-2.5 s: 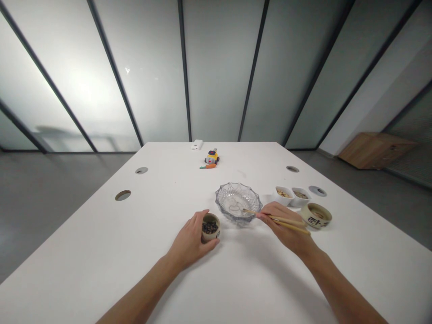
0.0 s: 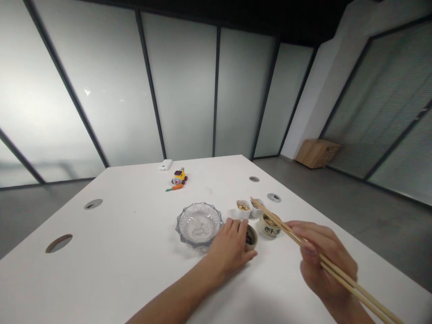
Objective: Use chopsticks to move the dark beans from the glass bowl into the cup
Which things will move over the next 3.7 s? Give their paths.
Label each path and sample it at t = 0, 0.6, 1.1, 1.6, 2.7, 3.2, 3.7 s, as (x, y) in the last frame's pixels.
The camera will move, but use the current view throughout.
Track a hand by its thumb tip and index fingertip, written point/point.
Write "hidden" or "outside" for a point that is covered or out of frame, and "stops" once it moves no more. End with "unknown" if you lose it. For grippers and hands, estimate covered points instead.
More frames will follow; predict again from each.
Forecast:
small ceramic cup of dark beans: (249, 238) (255, 227) stops
pair of wooden chopsticks: (317, 257) (302, 227) (293, 231) (290, 230) (278, 210) (232, 220) (215, 220)
clear cut-glass bowl: (199, 225) (199, 225) (199, 225) (199, 225) (199, 225) (201, 226) (210, 220)
left hand: (255, 255)/(250, 226) (258, 238)/(249, 216) (255, 202)/(247, 193) (248, 202)/(242, 197) (244, 208)/(234, 201) (178, 217)/(173, 213) (203, 218)/(194, 211)
right hand: (304, 245)/(293, 234) (293, 224)/(281, 218) (271, 230)/(268, 215) (268, 230)/(265, 217) (258, 200)/(255, 199) (220, 216)/(221, 215) (217, 221)/(211, 226)

